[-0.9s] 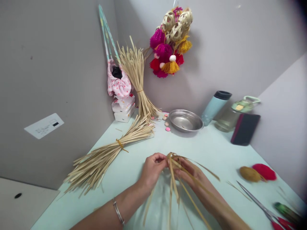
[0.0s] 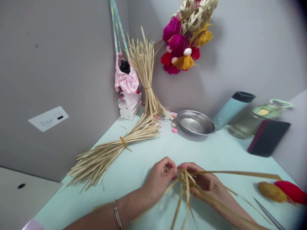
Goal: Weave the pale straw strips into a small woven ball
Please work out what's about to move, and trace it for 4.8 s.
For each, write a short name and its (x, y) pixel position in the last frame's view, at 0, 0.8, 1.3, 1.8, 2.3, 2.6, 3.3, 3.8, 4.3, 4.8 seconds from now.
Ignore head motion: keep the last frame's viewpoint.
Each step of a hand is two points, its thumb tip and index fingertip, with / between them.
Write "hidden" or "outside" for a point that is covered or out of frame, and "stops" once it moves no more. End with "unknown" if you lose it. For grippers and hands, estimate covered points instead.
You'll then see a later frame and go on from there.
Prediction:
partly woven straw ball: (183, 174) (189, 175) (187, 177) (188, 176) (188, 175) (185, 168) (186, 170) (184, 170) (178, 173) (178, 173)
left hand: (178, 169)/(176, 171) (180, 166)/(178, 168) (183, 169)/(175, 169) (184, 176)/(179, 172) (184, 177)/(180, 176) (183, 174)/(176, 173) (184, 174)/(175, 166) stops
right hand: (188, 187)/(180, 170) (190, 184)/(187, 167) (188, 187)/(183, 169) (189, 186)/(182, 167) (190, 188)/(186, 172) (189, 179)/(183, 163) (192, 173)/(182, 163) (185, 177)/(178, 163) (179, 181)/(176, 165) (184, 177)/(178, 166)

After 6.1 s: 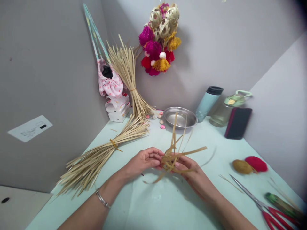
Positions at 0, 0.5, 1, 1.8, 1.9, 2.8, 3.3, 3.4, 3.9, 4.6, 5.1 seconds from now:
left hand: (163, 164)/(164, 156) (164, 164)/(162, 152) (168, 169)/(165, 158) (164, 164)/(161, 156) (163, 162)/(161, 155) (162, 156)/(163, 154) (163, 159)/(166, 155) (163, 158)/(166, 155) (163, 159)/(164, 155) (162, 155)/(161, 152) (164, 159)/(170, 157)
right hand: (174, 161)/(166, 155) (174, 170)/(165, 152) (168, 175)/(166, 152) (170, 169)/(166, 155) (171, 168)/(167, 154) (170, 166)/(166, 156) (170, 166)/(169, 155) (170, 166)/(169, 156) (168, 168)/(168, 157) stops

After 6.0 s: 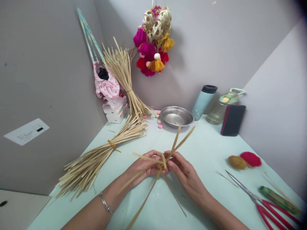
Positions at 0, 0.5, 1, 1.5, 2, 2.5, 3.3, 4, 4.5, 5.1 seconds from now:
left hand: (160, 158)/(164, 158) (160, 155)/(163, 155) (158, 152)/(162, 154) (158, 155)/(161, 155) (162, 159)/(163, 156) (163, 161)/(163, 155) (169, 167)/(167, 158) (163, 158)/(165, 155) (162, 157)/(166, 155) (164, 164)/(162, 155)
right hand: (169, 161)/(164, 158) (170, 162)/(170, 158) (172, 165)/(169, 165) (169, 165)/(166, 169) (164, 174)/(155, 173) (168, 166)/(163, 167) (170, 164)/(167, 165) (168, 167)/(165, 163) (168, 166)/(163, 164) (174, 161)/(168, 154)

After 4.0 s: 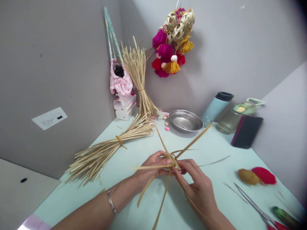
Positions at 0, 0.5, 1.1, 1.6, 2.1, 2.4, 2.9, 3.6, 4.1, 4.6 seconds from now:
partly woven straw ball: (172, 164) (171, 163) (170, 163) (173, 168) (181, 159) (178, 161) (171, 164) (172, 160) stops
left hand: (173, 161)/(173, 158) (171, 160)/(174, 158) (173, 166)/(170, 157) (173, 176)/(178, 159) (162, 148)/(168, 147) (178, 174)/(178, 152) (173, 161)/(177, 156) (171, 155)/(174, 151) stops
right hand: (176, 170)/(173, 166) (176, 169)/(171, 166) (183, 165)/(176, 157) (179, 171)/(175, 157) (189, 160)/(185, 156) (186, 163)/(183, 159) (181, 168)/(176, 161) (193, 161)/(186, 168) (185, 167)/(185, 179) (174, 175)/(180, 187)

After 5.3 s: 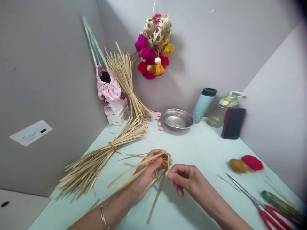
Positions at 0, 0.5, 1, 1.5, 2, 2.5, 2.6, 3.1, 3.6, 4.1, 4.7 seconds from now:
partly woven straw ball: (165, 161) (166, 162) (172, 171) (172, 174) (170, 167) (167, 165) (168, 164) (166, 163) (167, 165) stops
left hand: (163, 158)/(166, 153) (164, 158)/(167, 155) (171, 166)/(175, 164) (171, 167)/(176, 165) (168, 167)/(170, 158) (163, 156)/(169, 159) (163, 158)/(169, 157) (163, 157)/(167, 154) (164, 159)/(166, 154) (165, 161)/(167, 156) (168, 164)/(168, 157)
right hand: (165, 175)/(172, 183) (166, 170)/(171, 179) (176, 158)/(178, 165) (190, 148)/(190, 151) (184, 157)/(180, 161) (186, 158)/(182, 164) (186, 158)/(181, 164) (175, 172)/(172, 180) (174, 174)/(178, 183) (174, 183)/(178, 188) (174, 175)/(177, 185)

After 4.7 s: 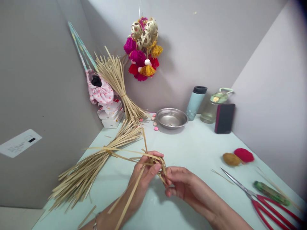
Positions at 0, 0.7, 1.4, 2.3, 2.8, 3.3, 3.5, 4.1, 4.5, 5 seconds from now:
partly woven straw ball: (159, 167) (159, 167) (160, 168) (160, 169) (160, 167) (165, 175) (167, 179) (160, 168) (169, 158) (161, 167)
left hand: (160, 163)/(161, 156) (159, 162)/(160, 157) (156, 161)/(159, 158) (159, 163)/(162, 159) (157, 160)/(159, 157) (166, 167)/(164, 165) (169, 171)/(169, 171) (157, 158)/(161, 160) (159, 163)/(160, 157) (156, 165)/(161, 160)
right hand: (166, 174)/(170, 183) (165, 168)/(173, 182) (165, 168)/(173, 183) (165, 170)/(170, 183) (165, 167)/(168, 177) (167, 164)/(168, 168) (169, 161)/(172, 169) (164, 174)/(161, 158) (173, 154)/(168, 152) (164, 164)/(164, 160)

